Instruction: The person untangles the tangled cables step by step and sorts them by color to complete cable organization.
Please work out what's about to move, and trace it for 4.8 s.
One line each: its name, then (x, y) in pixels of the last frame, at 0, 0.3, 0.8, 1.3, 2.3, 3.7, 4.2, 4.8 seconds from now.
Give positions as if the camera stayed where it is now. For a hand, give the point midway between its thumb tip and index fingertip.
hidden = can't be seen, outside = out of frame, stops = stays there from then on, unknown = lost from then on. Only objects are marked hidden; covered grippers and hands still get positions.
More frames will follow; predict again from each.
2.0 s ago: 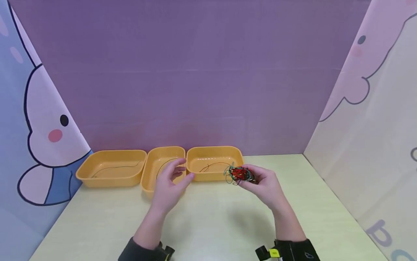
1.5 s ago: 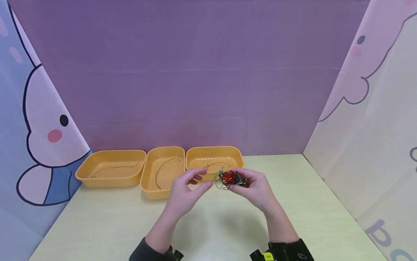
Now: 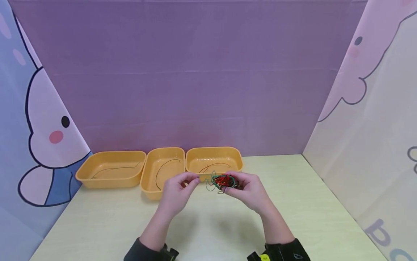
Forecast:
tangled bundle of colored cables: (223, 182) (224, 181) (235, 176) stops
thin green cable: (206, 181) (204, 179) (196, 173) (183, 171) (136, 164) (125, 172) stops
left hand: (198, 176) (195, 174) (178, 167) (172, 166) (137, 154) (117, 161) (131, 144) (163, 155)
right hand: (220, 181) (221, 180) (229, 175) stops

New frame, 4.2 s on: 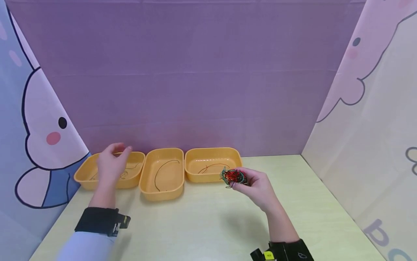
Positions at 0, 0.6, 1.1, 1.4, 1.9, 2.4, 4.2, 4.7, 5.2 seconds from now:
left hand: (130, 145) (162, 156) (174, 164) (186, 168) (209, 179) (220, 184) (199, 176) unknown

